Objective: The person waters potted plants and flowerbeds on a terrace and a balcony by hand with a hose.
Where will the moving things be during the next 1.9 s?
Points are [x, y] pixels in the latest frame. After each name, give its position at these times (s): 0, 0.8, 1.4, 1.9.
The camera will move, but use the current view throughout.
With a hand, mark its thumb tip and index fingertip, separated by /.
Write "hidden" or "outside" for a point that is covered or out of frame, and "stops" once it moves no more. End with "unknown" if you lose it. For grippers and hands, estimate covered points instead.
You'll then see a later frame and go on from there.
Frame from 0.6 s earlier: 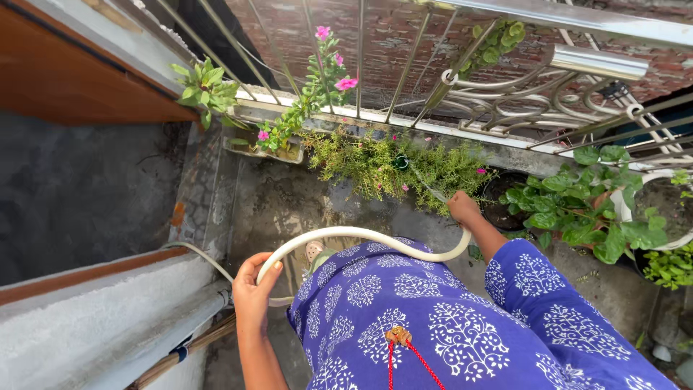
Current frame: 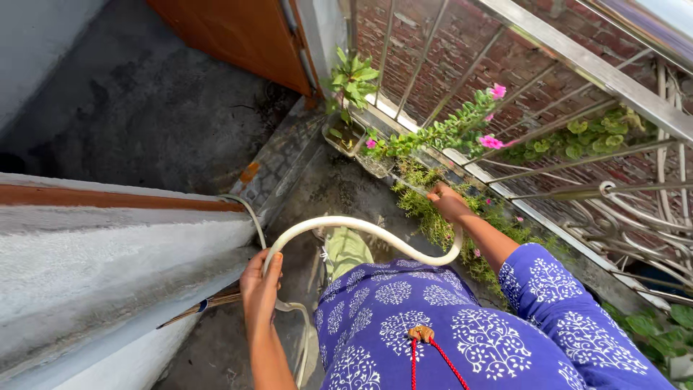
cream garden hose: [352, 222] [178, 68] outside outside
left hand: [279, 256]/[280, 251] [130, 134]/[152, 138] outside outside
right hand: [428, 195]/[433, 193] [214, 40]/[219, 42] outside/[76, 5] outside

